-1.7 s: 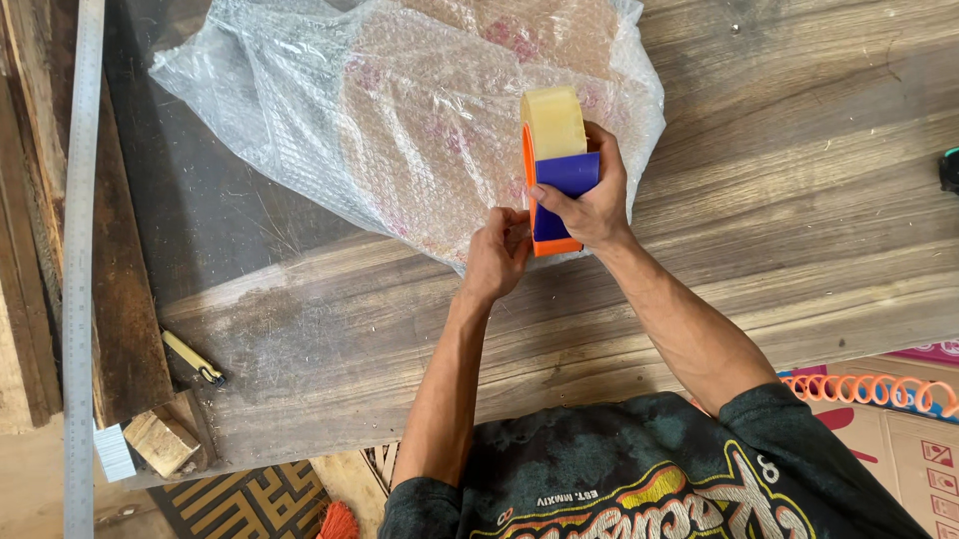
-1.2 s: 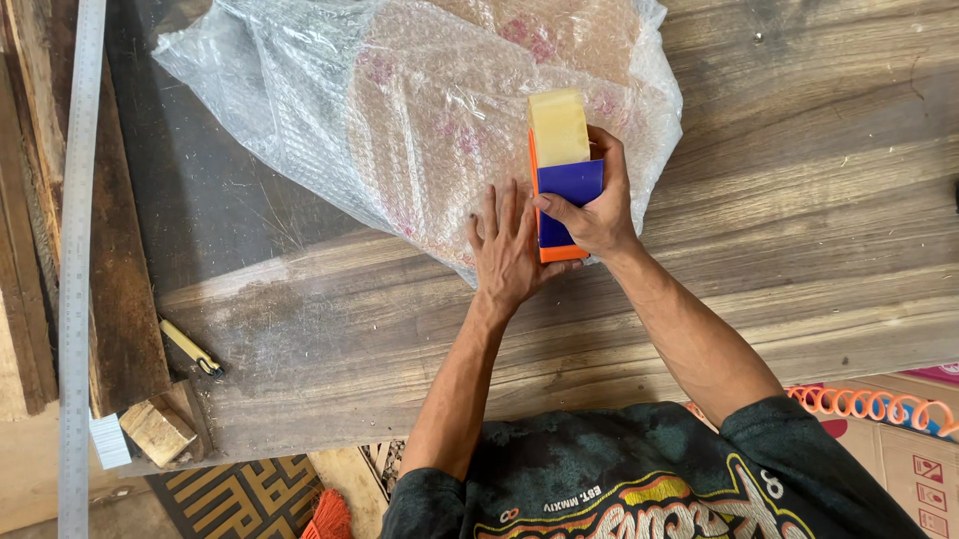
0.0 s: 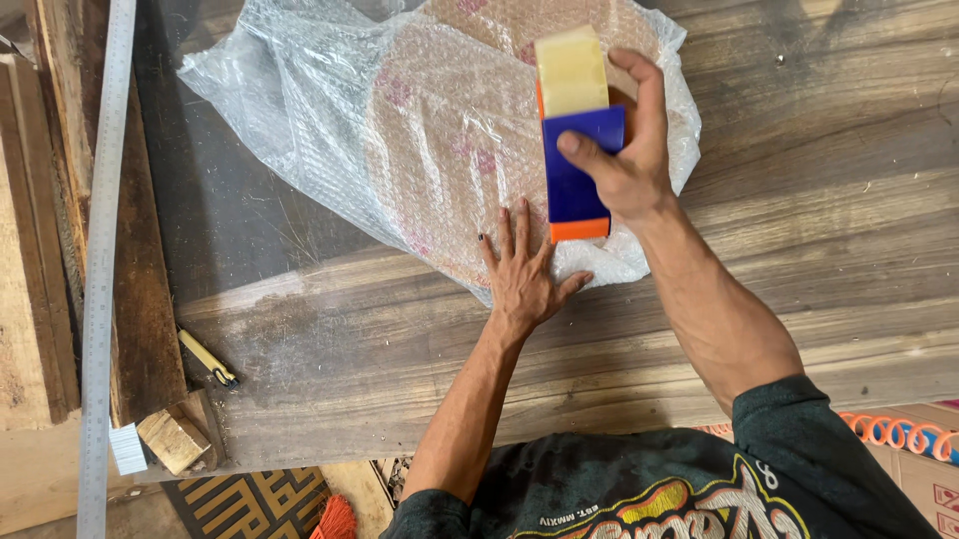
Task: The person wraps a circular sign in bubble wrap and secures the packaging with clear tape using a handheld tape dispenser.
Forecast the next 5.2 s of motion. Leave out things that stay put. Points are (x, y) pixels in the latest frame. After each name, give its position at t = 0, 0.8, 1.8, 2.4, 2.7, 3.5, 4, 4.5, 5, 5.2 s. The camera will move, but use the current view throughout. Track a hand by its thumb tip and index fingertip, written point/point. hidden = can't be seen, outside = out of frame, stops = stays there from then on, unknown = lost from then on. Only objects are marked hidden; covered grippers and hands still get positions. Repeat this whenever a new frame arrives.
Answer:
orange and blue tape dispenser with clear tape roll: (578, 132) (539, 110) (582, 103) (582, 106) (621, 78) (754, 222) (755, 251) (777, 266) stops
left hand: (591, 275)/(558, 215) (556, 219)/(556, 224) (555, 218)/(526, 190) (609, 239)/(571, 205) (598, 229)/(562, 188) (638, 294)/(642, 281) (668, 324)/(666, 289) (726, 329)/(742, 323) (705, 331)/(703, 308) (708, 332)/(702, 312)
right hand: (559, 144)/(607, 58) (517, 169)/(572, 85) (547, 175)/(528, 120) (543, 177)/(528, 121) (593, 138)/(645, 41) (796, 171)/(823, 174) (813, 185)/(812, 195) (867, 189)/(836, 204) (856, 195)/(829, 211) (858, 195)/(828, 208)

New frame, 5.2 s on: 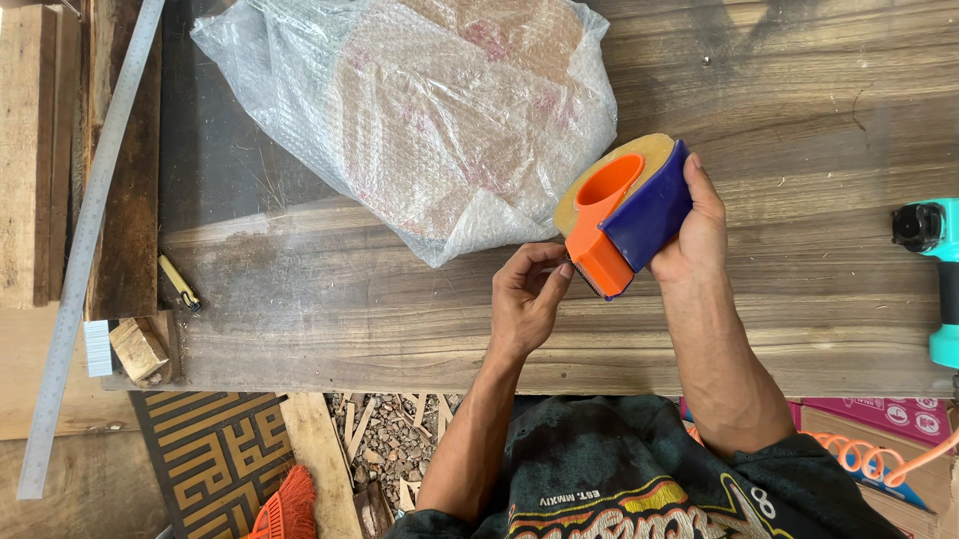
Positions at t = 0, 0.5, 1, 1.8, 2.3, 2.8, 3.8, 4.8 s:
orange and blue tape dispenser with clear tape roll: (625, 210) (626, 204) (619, 187) (490, 162) (378, 161) (380, 118) (426, 84) (457, 74)
left hand: (568, 268)/(566, 251) (567, 253)/(576, 266) (568, 289)/(569, 316) (421, 316)/(430, 325) (424, 276)/(436, 283) (438, 257)/(434, 262) (428, 208)/(430, 189) (442, 193)/(441, 187)
right hand: (686, 145)/(667, 159) (689, 142)/(673, 156) (683, 121)/(660, 139) (483, 166)/(546, 109) (364, 191)/(412, 125) (365, 149)/(418, 73) (415, 96)/(468, 36) (409, 122)/(428, 68)

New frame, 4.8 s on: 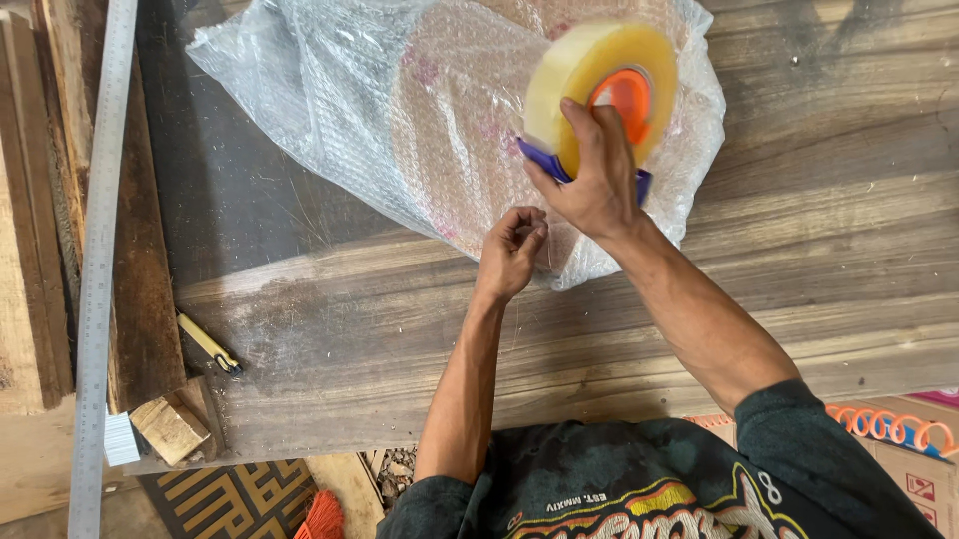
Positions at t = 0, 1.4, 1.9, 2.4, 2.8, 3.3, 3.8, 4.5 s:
orange and blue tape dispenser with clear tape roll: (599, 105) (660, 166) (617, 191) (615, 155) (599, 151) (595, 146) (610, 137) (613, 75)
left hand: (545, 228)/(544, 221) (567, 254)/(589, 219) (554, 305)/(553, 297) (539, 297)/(532, 291) (539, 278)/(507, 273) (554, 279)/(575, 242) (554, 271)/(573, 239) (581, 243)/(560, 220)
right hand: (525, 157)/(569, 99) (692, 114)/(726, 92) (639, 132)/(666, 119) (602, 148)/(673, 96) (574, 160)/(640, 105) (560, 150)/(600, 133) (587, 135)/(610, 109) (577, 117)/(619, 60)

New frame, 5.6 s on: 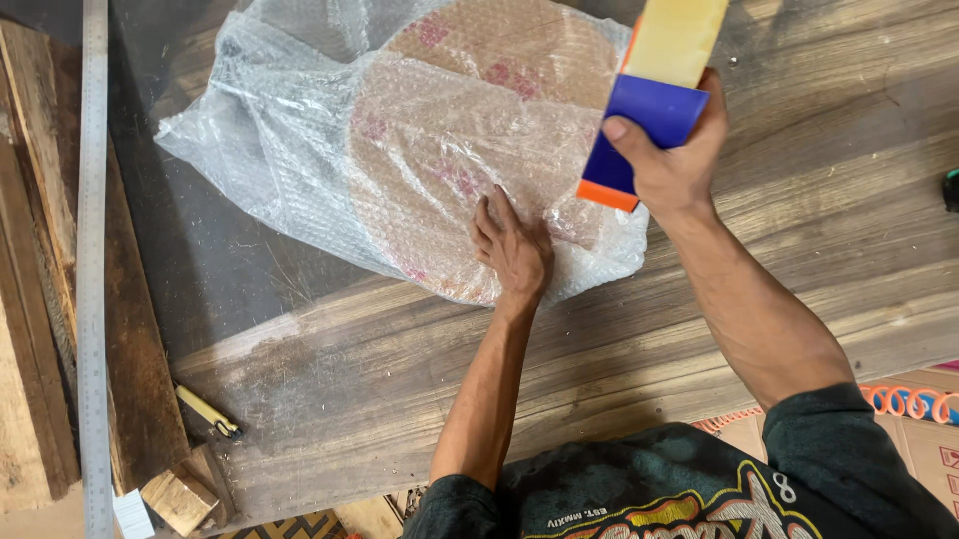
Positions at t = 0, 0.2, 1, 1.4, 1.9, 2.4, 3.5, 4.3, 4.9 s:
orange and blue tape dispenser with clear tape roll: (655, 99) (720, 126) (738, 183) (753, 182) (650, 155) (603, 177) (593, 151) (506, 290) (482, 266)
round sign in bubble wrap: (447, 144) (447, 144) (447, 144) (447, 144) (447, 144) (447, 144) (447, 144) (462, 206) (461, 221)
left hand: (541, 225)/(497, 189) (556, 224)/(516, 197) (690, 289)/(659, 251) (678, 275)/(672, 260) (672, 309)/(668, 308) (641, 283)/(639, 288) (641, 252)/(572, 224) (568, 351)/(498, 310) (546, 322)/(477, 315)
right hand: (599, 114)/(654, 83) (702, 119)/(721, 121) (732, 148)/(745, 156) (752, 140)/(761, 149) (644, 153)/(632, 138) (612, 220)/(594, 166) (610, 195)/(588, 143) (501, 326)/(497, 288) (471, 306)/(483, 265)

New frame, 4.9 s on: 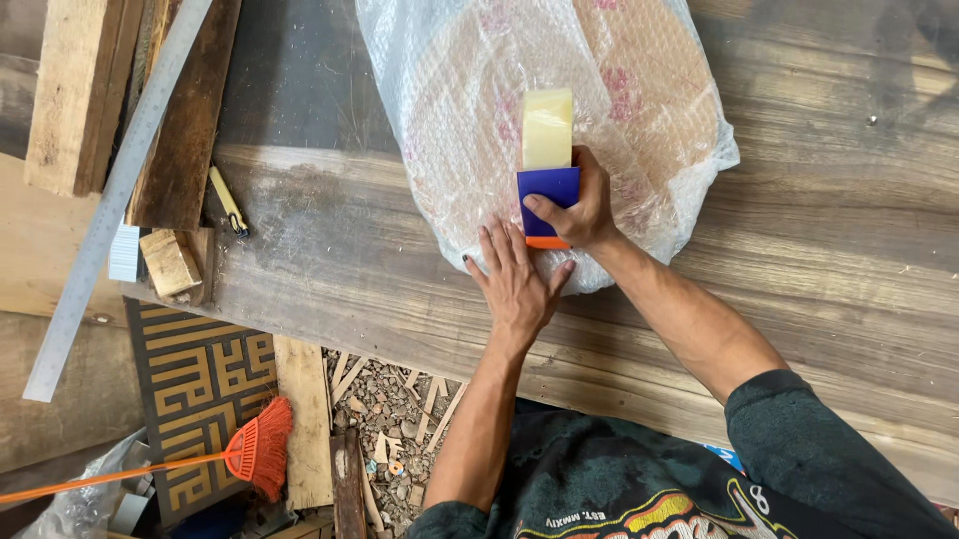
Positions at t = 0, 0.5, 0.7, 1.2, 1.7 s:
orange and blue tape dispenser with clear tape roll: (548, 168) (546, 137) (540, 113) (517, 120) (525, 116)
left hand: (573, 260)/(512, 227) (580, 257)/(508, 223) (579, 258)/(513, 217) (538, 231)/(537, 235) (536, 233)/(535, 236)
right hand: (520, 199)/(549, 170) (509, 139)/(535, 127) (519, 115)/(530, 81) (482, 192)/(529, 145) (470, 179)/(526, 158)

